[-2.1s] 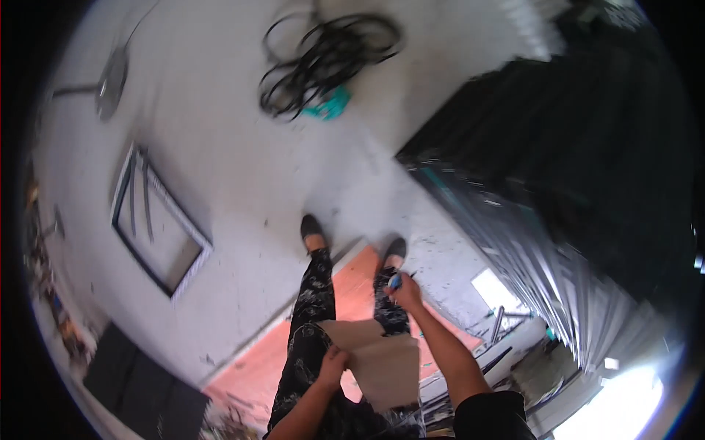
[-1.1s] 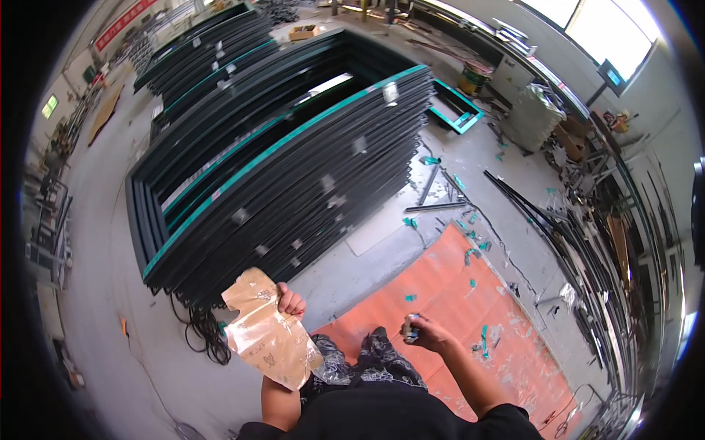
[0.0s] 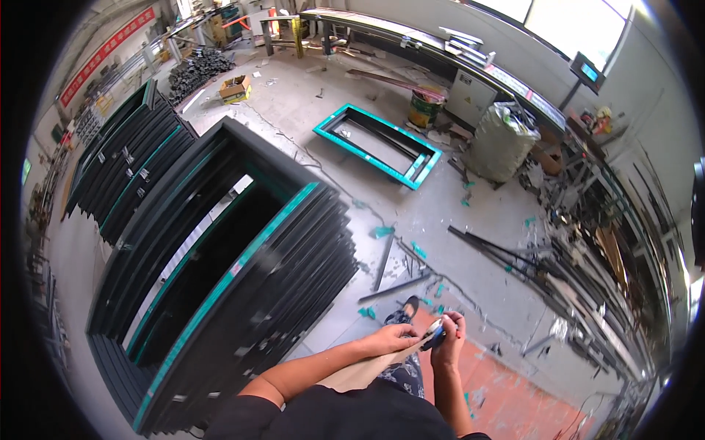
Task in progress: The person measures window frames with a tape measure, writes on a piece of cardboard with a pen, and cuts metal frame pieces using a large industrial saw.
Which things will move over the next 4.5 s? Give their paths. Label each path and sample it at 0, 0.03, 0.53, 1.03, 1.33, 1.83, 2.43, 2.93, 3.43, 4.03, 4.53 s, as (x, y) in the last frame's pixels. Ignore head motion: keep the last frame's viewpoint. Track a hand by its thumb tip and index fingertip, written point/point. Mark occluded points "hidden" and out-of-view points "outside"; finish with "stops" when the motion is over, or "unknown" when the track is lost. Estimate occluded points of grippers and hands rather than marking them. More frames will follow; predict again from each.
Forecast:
torn brown cardboard piece: (369, 368) (377, 360) (435, 240) (398, 131) (342, 95) (242, 80) (201, 112) (174, 124) (172, 131) (169, 132) (169, 138)
blue and white tape measure: (434, 334) (438, 325) (466, 190) (398, 100) (370, 88) (319, 51) (244, 78) (200, 86) (191, 87) (175, 89) (195, 85)
left hand: (418, 341)/(417, 340) (425, 331)/(423, 333) (455, 194)/(456, 201) (400, 102)/(397, 110) (333, 75)/(332, 82) (232, 76)/(239, 79) (181, 106)/(192, 114) (157, 120)/(165, 125) (152, 136)/(160, 136) (163, 123)/(169, 125) (154, 137)/(167, 133)
right hand: (446, 320)/(446, 316) (450, 310)/(451, 305) (475, 178)/(472, 177) (406, 99)/(404, 103) (375, 91)/(364, 97) (319, 65)/(317, 70) (235, 77)/(236, 81) (192, 85)/(193, 88) (184, 87)/(185, 89) (170, 87)/(170, 90) (191, 81)/(191, 84)

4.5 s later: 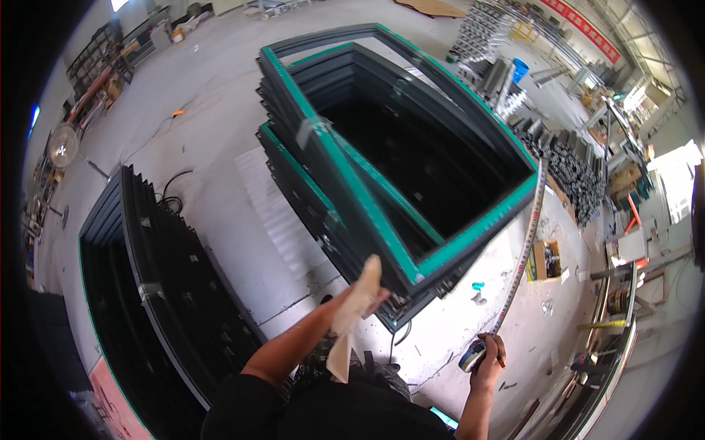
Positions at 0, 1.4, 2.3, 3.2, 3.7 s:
torn brown cardboard piece: (352, 316) (524, 271) (531, 192) (471, 159) (476, 156)
blue and white tape measure: (473, 355) (571, 290) (557, 152) (487, 99) (480, 93)
left hand: (372, 264)/(382, 292) (544, 272)/(536, 285) (530, 173)/(535, 182) (457, 140)/(467, 145) (464, 143)/(472, 145)
right hand: (490, 338)/(482, 339) (578, 279)/(573, 280) (555, 141)/(552, 144) (479, 91)/(478, 95) (470, 87)/(470, 91)

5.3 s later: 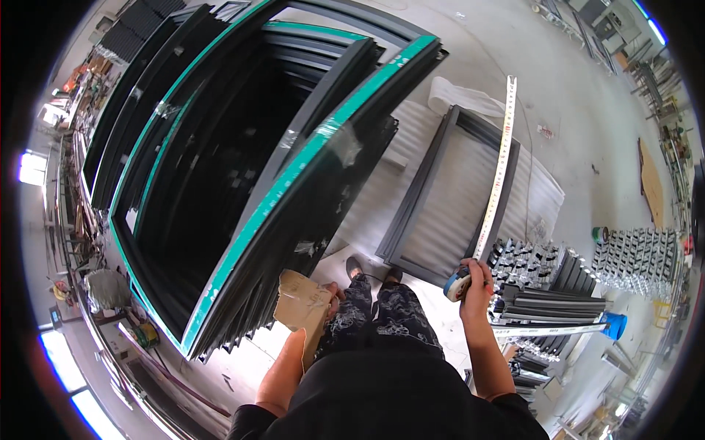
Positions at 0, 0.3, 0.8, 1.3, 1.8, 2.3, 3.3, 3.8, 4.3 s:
torn brown cardboard piece: (303, 310) (277, 327) (267, 382) (268, 376) (260, 340) (229, 344) (321, 268) (300, 277) (295, 270)
blue and white tape measure: (457, 284) (424, 272) (423, 252) (419, 229) (390, 153) (365, 177) (470, 119) (447, 114) (420, 136)
black pen with red cap: (486, 282) (451, 265) (444, 237) (436, 207) hidden hidden (457, 104) (436, 103) (409, 130)
taped bundle of black window frames with green film: (248, 148) (248, 148) (248, 148) (248, 148) (233, 145) (231, 148) (235, 144) stops
left hand: (332, 285)/(341, 301) (303, 290)/(312, 307) (253, 322)/(275, 328) (220, 337)/(213, 331) (216, 300)/(195, 296) (195, 305)/(179, 300) (295, 216)/(306, 214) (278, 225)/(300, 225) (279, 220)/(299, 225)
right hand: (473, 265)/(466, 265) (437, 248)/(429, 249) (430, 226)/(422, 229) (419, 200)/(414, 207) (384, 122)/(381, 132) (360, 144)/(358, 154) (445, 114)/(449, 114) (424, 112)/(438, 108) (393, 120)/(413, 113)

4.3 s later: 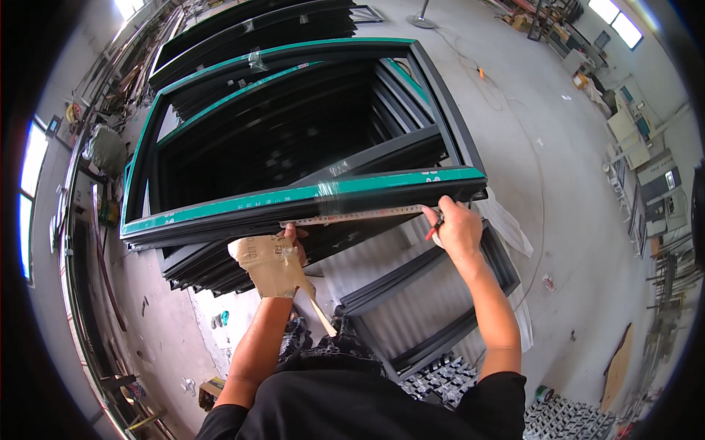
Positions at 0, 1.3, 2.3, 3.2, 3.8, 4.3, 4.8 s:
torn brown cardboard piece: (275, 269) (268, 263) (267, 264) (269, 266) (272, 263) (281, 319) (216, 281)
blue and white tape measure: (439, 235) (418, 231) (407, 229) (404, 232) (404, 230) (405, 307) (348, 314)
black pen with red cap: (435, 225) (415, 223) (402, 220) (400, 220) (401, 215) (421, 286) (369, 281)
left hand: (290, 224)/(302, 238) (282, 220)/(294, 233) (281, 221)/(294, 235) (289, 222)/(296, 237) (288, 224)/(296, 237) (292, 285)/(288, 280) (186, 256)/(199, 253)
right hand: (427, 210)/(447, 215) (410, 206)/(430, 212) (394, 207)/(421, 208) (396, 208)/(419, 208) (395, 204)/(419, 208) (401, 278)/(406, 281) (394, 267)/(346, 251)

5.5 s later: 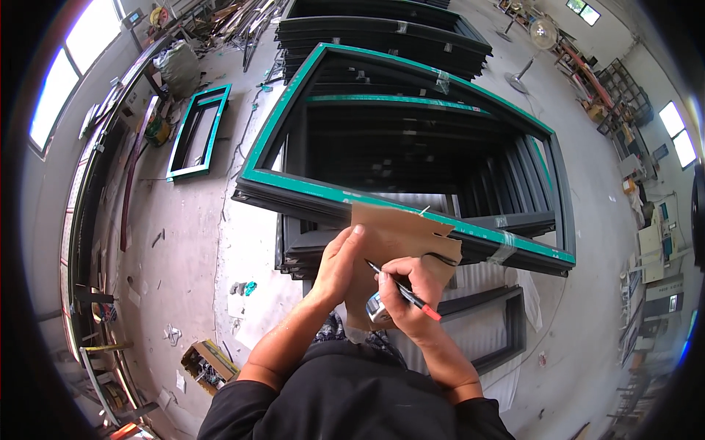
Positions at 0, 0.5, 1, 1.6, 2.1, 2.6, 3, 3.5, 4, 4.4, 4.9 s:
torn brown cardboard piece: (394, 258) (405, 263) (404, 263) (363, 301) (331, 360) (317, 399) (329, 410) (341, 389) (325, 345) (324, 343) (309, 340)
blue and white tape measure: (378, 307) (398, 308) (403, 312) (378, 325) (374, 377) (358, 430) outside (383, 432) (388, 410) (381, 435) outside
black pen with red cap: (403, 290) (424, 294) (431, 296) (404, 310) (402, 370) (378, 428) outside (398, 429) (403, 410) (394, 437) outside
left hand: (356, 228)/(372, 229) (368, 231)/(383, 232) (365, 232)/(379, 232) (350, 254)/(358, 259) (332, 336)/(327, 334) (311, 391)/(310, 388) (320, 406)/(314, 396) (334, 376)/(331, 371) (317, 337)/(315, 329) (306, 343)/(299, 336) (291, 347)/(285, 344)
right hand: (386, 274)/(391, 272) (407, 276)/(412, 279) (414, 278)/(418, 280) (388, 294)/(391, 295) (412, 361)/(394, 354) (384, 423)/(373, 418) outside (406, 426)/(400, 421) (408, 402)/(402, 398) (399, 430)/(395, 427) (396, 435)/(392, 433)

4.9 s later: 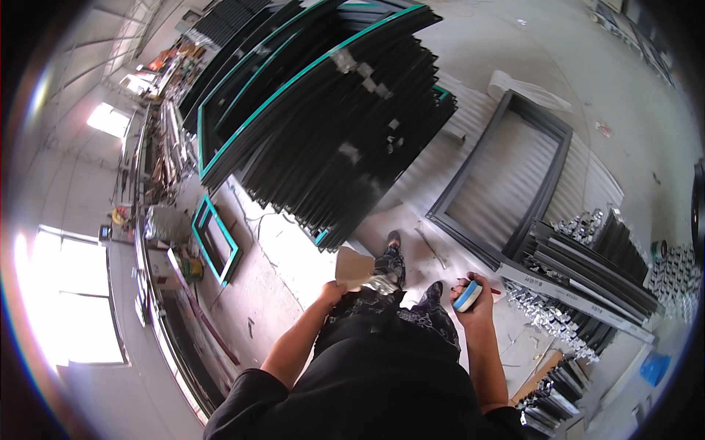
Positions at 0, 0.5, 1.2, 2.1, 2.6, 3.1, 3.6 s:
torn brown cardboard piece: (357, 269) (329, 317) (316, 315) (304, 325) (284, 323) (300, 309) (342, 300)
blue and white tape measure: (467, 297) (469, 306) (412, 303) (238, 174) (237, 208) (350, 293) (427, 339)
black pen with red cap: (483, 287) (482, 298) (423, 291) (228, 160) (233, 203) hidden hidden
left hand: (347, 286)/(344, 290) (330, 331)/(328, 338) (313, 326)/(313, 329) (301, 339)/(305, 340) (283, 332)/(284, 336) (308, 310)/(305, 305) (316, 301)/(317, 296)
right hand: (476, 275)/(471, 276) (477, 283)/(471, 285) (416, 282)/(411, 285) (226, 160)/(227, 154) (235, 202)/(236, 199) (346, 276)/(349, 276) (434, 325)/(431, 325)

